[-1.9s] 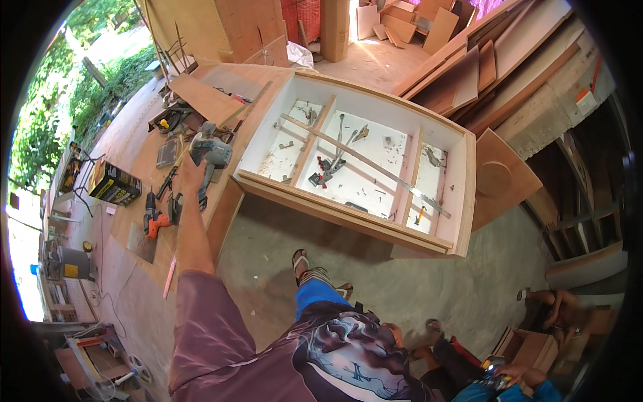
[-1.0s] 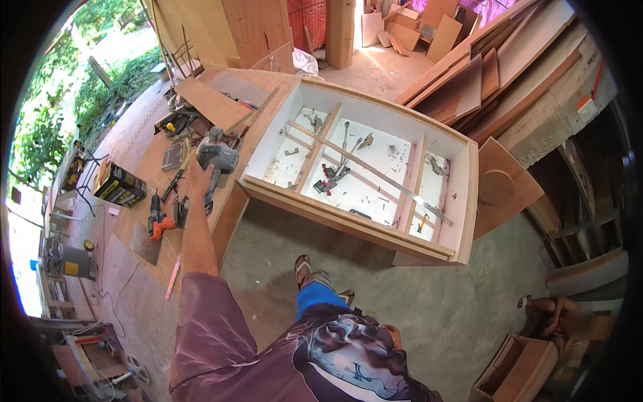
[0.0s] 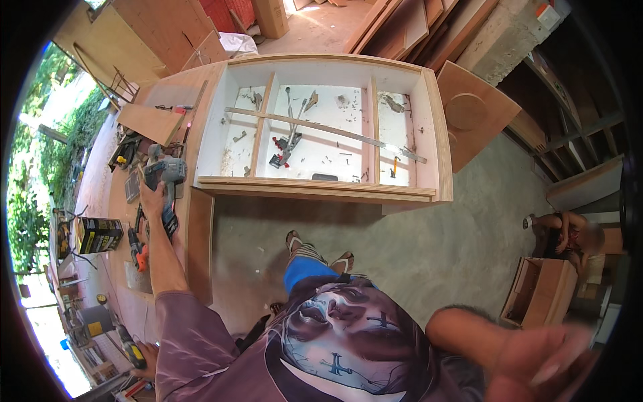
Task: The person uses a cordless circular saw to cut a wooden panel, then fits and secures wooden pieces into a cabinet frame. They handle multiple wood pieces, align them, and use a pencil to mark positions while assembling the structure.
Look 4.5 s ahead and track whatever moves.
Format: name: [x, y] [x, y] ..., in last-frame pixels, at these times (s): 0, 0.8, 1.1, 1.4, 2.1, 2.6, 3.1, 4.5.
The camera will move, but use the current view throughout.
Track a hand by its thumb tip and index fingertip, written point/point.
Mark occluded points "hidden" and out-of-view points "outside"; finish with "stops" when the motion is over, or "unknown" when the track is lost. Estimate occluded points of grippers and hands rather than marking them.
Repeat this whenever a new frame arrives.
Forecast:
long flat plywood plank: [150, 123] [149, 120] [149, 127] [157, 110] [394, 95] [363, 84] [354, 58] [359, 56]
yellow pencil: [395, 167] [397, 177] [398, 181] [418, 169] [478, 130] [457, 104] [417, 65] [419, 59]
left hand: [159, 183]/[142, 179] [155, 126]/[152, 139] [151, 139]/[153, 152] [159, 124]/[166, 130] [411, 132]/[401, 143] [382, 97]/[371, 115] [360, 73]/[352, 95] [378, 70]/[355, 94]
right hand: [545, 379]/[569, 332] [403, 180]/[407, 179] [403, 189]/[404, 181] [399, 156]/[400, 163] [462, 141]/[462, 134] [445, 113]/[451, 111] [415, 78]/[409, 66] [413, 74]/[420, 67]

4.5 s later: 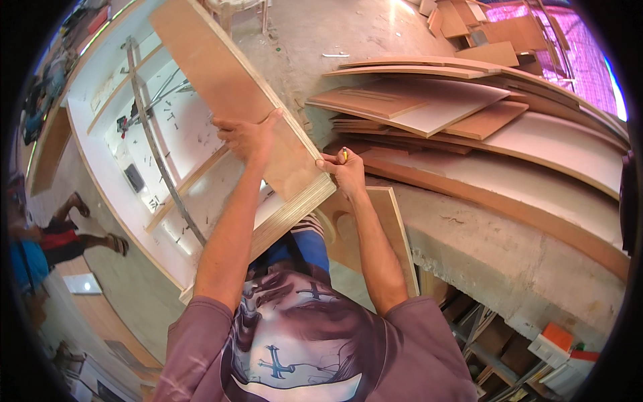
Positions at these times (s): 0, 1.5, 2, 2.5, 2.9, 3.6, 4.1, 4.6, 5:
long flat plywood plank: [229, 88] [207, 84] [209, 89] [203, 94] [195, 93] stops
plywood panel with two round discs: [387, 236] [352, 237] [356, 241] [352, 244] [352, 246] [368, 265] [377, 268] [376, 253] [382, 258]
left hand: [279, 116]/[212, 124] [243, 119]/[196, 120] [233, 126]/[183, 125] [224, 153]/[184, 147] [239, 242]/[224, 236] [292, 245]/[287, 237] [252, 225]/[238, 214] [226, 175]/[207, 165] [209, 162]/[189, 154]
right hand: [318, 162]/[339, 163] [401, 265]/[405, 264] [399, 259]/[405, 259] [392, 261]/[400, 260] [379, 268]/[389, 265] [393, 295]/[401, 292] [405, 295]/[411, 292] [414, 286]/[417, 283] [410, 278]/[416, 279]

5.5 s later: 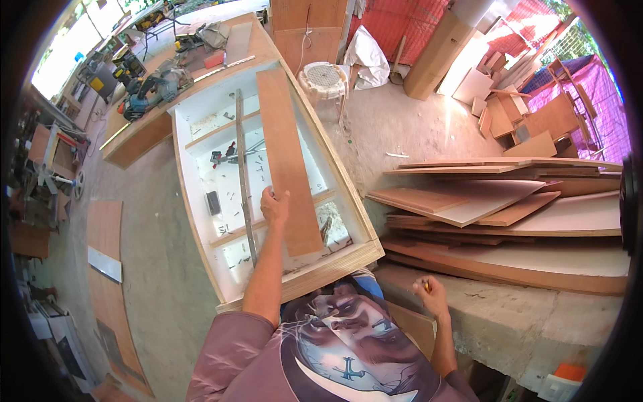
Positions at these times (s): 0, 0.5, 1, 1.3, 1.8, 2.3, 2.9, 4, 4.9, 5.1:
long flat plywood plank: [285, 157] [271, 158] [259, 154] [259, 155] [256, 160] [272, 160] [360, 154] [338, 166] stops
yellow pencil: [427, 286] hidden hidden hidden hidden [372, 196] [399, 168] [374, 165] stops
left hand: [287, 193]/[268, 188] [291, 195]/[263, 191] [282, 201]/[254, 199] [282, 202]/[255, 200] [278, 199]/[258, 201] [286, 177]/[283, 189] [367, 184]/[356, 184] [350, 184]/[331, 145] stops
right hand: [416, 285]/[418, 285] [380, 224]/[380, 227] [377, 226]/[374, 228] [379, 229]/[377, 233] [382, 230]/[379, 234] [368, 194]/[370, 202] [383, 170]/[395, 170] [363, 167]/[371, 169] stops

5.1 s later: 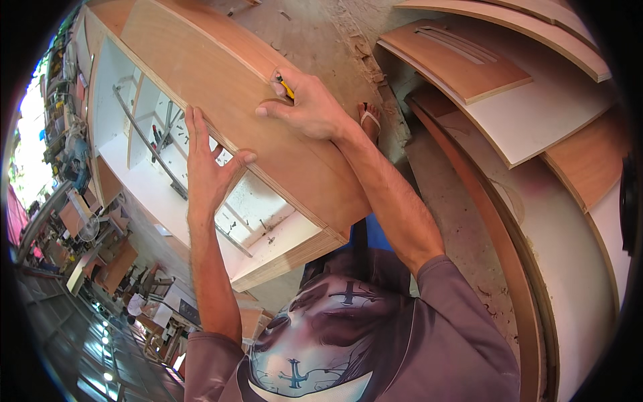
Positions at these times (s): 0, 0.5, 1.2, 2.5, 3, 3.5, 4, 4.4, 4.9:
long flat plywood plank: [236, 104] [209, 97] [196, 86] [161, 114] [157, 189] [191, 138] [210, 248] stops
yellow pencil: [286, 87] [291, 90] [291, 94] [289, 88] [206, 148] hidden hidden hidden hidden
left hand: [258, 153]/[197, 106] [257, 154]/[197, 108] [260, 160]/[199, 112] [259, 155]/[200, 131] [231, 243]/[223, 234] [192, 281]/[189, 272] [257, 325]/[258, 317] [294, 334]/[295, 329] [365, 292]/[380, 284]
right hand: [261, 111]/[288, 95] [263, 112]/[289, 94] [268, 116]/[288, 98] [263, 110]/[284, 92] [198, 157]/[210, 152] [210, 119]/[211, 105] [225, 248]/[230, 228] [273, 294]/[274, 287] [298, 281]/[298, 277]

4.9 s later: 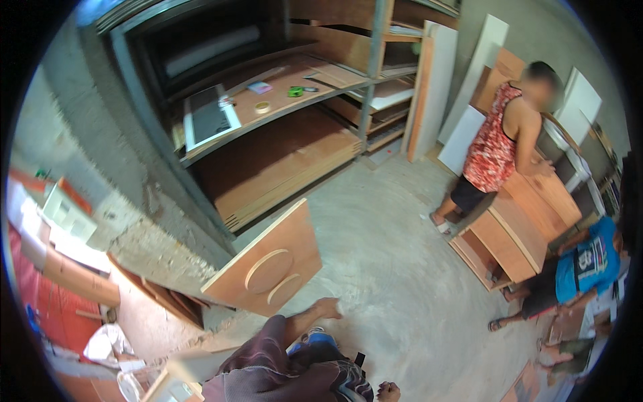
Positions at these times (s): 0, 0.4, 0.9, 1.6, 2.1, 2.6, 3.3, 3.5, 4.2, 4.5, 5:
yellow pencil: hidden hidden hidden [355, 129] hidden hidden [473, 199] [473, 205] [340, 280] [308, 348] outside
thin wooden strip: [330, 75] [330, 75] [330, 75] [330, 75] [325, 74] [337, 166] [486, 283] [480, 293] outside outside outside
left hand: [340, 320]/[337, 304] [282, 367]/[273, 368] [309, 328]/[303, 328] [306, 292]/[302, 296] [344, 249]/[336, 262] [359, 186]/[342, 193] [471, 337]/[444, 339] [457, 358]/[426, 359] outside outside outside
right hand: [380, 385]/[379, 384] [396, 377]/[399, 379] [390, 312]/[392, 314] [351, 129]/[353, 128] [336, 87]/[341, 87] [384, 165]/[383, 173] [486, 228]/[485, 227] [491, 237]/[488, 233] [352, 337]/[336, 346] [322, 392]/outside outside

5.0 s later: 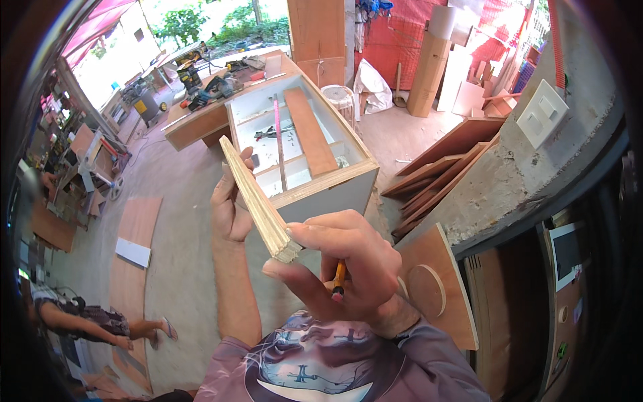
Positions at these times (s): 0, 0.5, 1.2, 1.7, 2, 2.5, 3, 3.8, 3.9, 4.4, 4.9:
yellow pencil: [339, 279] [373, 157] [382, 58] [375, 44] [373, 41] [382, 35] [383, 71] hidden hidden hidden hidden
thin wooden strip: [251, 191] [303, 114] [339, 51] [333, 41] [334, 37] [343, 33] [350, 49] [336, 89] [336, 85] [323, 114] [317, 114]
left hand: [227, 169]/[247, 150] [270, 121]/[284, 114] [302, 70]/[314, 66] [298, 58]/[308, 56] [298, 52]/[309, 51] [306, 48]/[316, 48] [310, 61]/[318, 60] [317, 112]/[314, 110] [320, 111]/[316, 109] [237, 107]/[248, 110] [235, 108]/[240, 111]
right hand: [269, 272]/[295, 229] [322, 154]/[346, 124] [349, 62]/[367, 44] [342, 48]/[361, 31] [341, 46]/[362, 30] [352, 36]/[369, 22] [366, 66]/[374, 59] [356, 137]/[360, 143] [356, 133]/[361, 140] [358, 143]/[366, 150] [352, 141]/[362, 146]

